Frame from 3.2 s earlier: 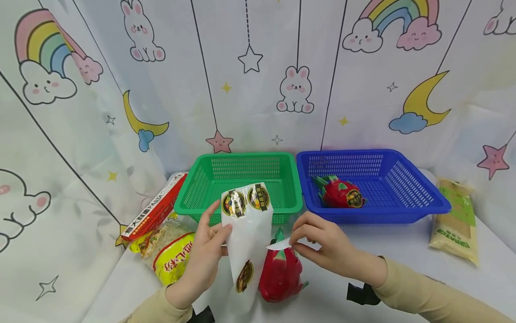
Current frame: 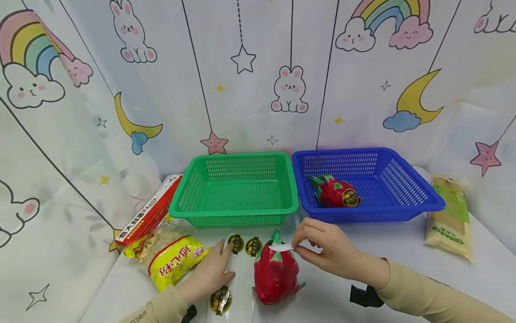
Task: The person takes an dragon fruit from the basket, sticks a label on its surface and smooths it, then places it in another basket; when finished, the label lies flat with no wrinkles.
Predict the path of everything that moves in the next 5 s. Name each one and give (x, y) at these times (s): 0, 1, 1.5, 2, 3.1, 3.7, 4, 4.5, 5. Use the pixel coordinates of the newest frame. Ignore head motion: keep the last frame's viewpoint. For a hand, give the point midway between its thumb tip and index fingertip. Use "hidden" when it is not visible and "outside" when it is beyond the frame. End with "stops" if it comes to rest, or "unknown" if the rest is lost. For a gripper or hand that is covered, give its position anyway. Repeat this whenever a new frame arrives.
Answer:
red dragon fruit: (276, 274) (276, 274) (288, 271) (293, 273) (299, 266) (299, 265) (299, 265) (298, 265) (295, 264)
round black and gold label: hidden (282, 248) (286, 248) (288, 255) (298, 269) (299, 269) (298, 269) (297, 271) (288, 264)
left hand: (235, 260) (264, 257) (281, 251) (280, 250) (284, 244) (291, 250) (291, 254) stops

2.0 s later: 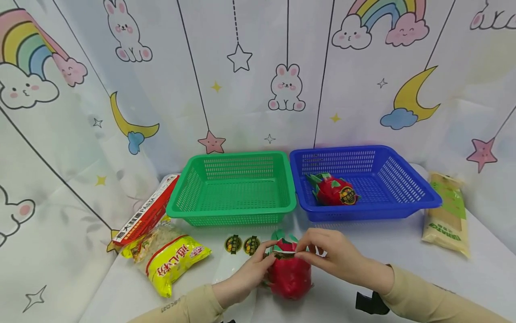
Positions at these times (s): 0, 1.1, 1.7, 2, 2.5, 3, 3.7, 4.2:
round black and gold label: (285, 253) (296, 268) (297, 267) (296, 267) (295, 269) (286, 263) (290, 263) (293, 263)
left hand: (278, 249) (282, 243) (289, 248) (288, 252) stops
right hand: (299, 256) (303, 259) (305, 259) (302, 250) (300, 245) (300, 252) (302, 247) (304, 245)

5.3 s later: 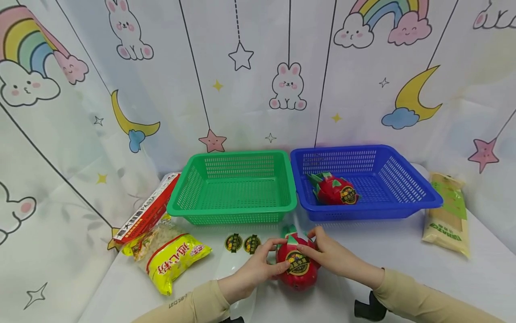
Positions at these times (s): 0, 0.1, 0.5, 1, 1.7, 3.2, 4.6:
round black and gold label: (297, 263) (297, 264) (297, 262) (296, 263) (295, 262) (296, 263) (307, 270)
left hand: (292, 253) (292, 254) (292, 256) (293, 256) (292, 257) (292, 256) (296, 267)

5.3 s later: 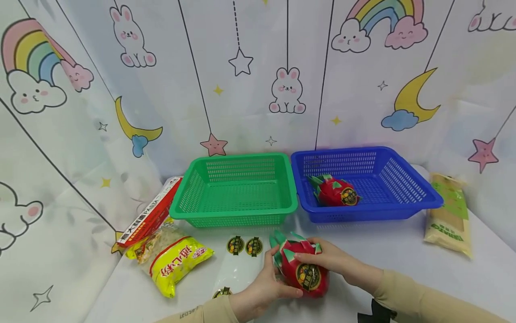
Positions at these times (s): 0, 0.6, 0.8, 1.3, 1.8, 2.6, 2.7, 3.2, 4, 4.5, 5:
red dragon fruit: (304, 267) (310, 272) (316, 265) (321, 238) (336, 203) (345, 189) (347, 187) (355, 179) (373, 174) (378, 172) (379, 173)
round black and gold label: (309, 276) (319, 289) (332, 292) (338, 266) (351, 231) (357, 215) (359, 213) (364, 200) (375, 187) (380, 183) (379, 184)
left hand: (291, 270) (294, 274) (296, 268) (302, 247) (314, 230) (325, 212) stops
right hand: (303, 251) (305, 259) (309, 264) (316, 240) (333, 206) (342, 189) (345, 187) (351, 175) (363, 167) (368, 164) (370, 167)

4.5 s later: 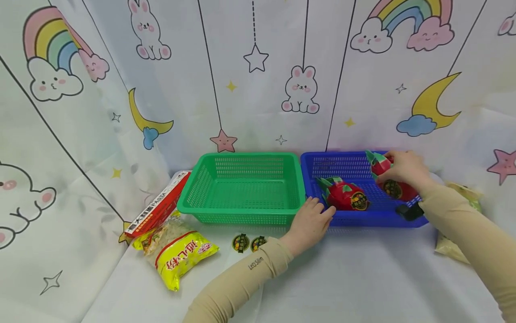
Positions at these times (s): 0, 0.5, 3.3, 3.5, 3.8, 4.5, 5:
red dragon fruit: (392, 178) (392, 179) (386, 191) (387, 192) (388, 192) (389, 194) (390, 198)
round black and gold label: (393, 189) (392, 190) hidden hidden hidden hidden (400, 205)
right hand: (382, 169) (383, 172) (380, 190) unknown

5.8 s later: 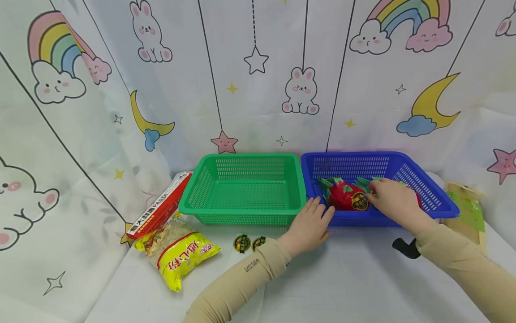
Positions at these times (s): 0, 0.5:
right hand: (371, 196) (361, 207)

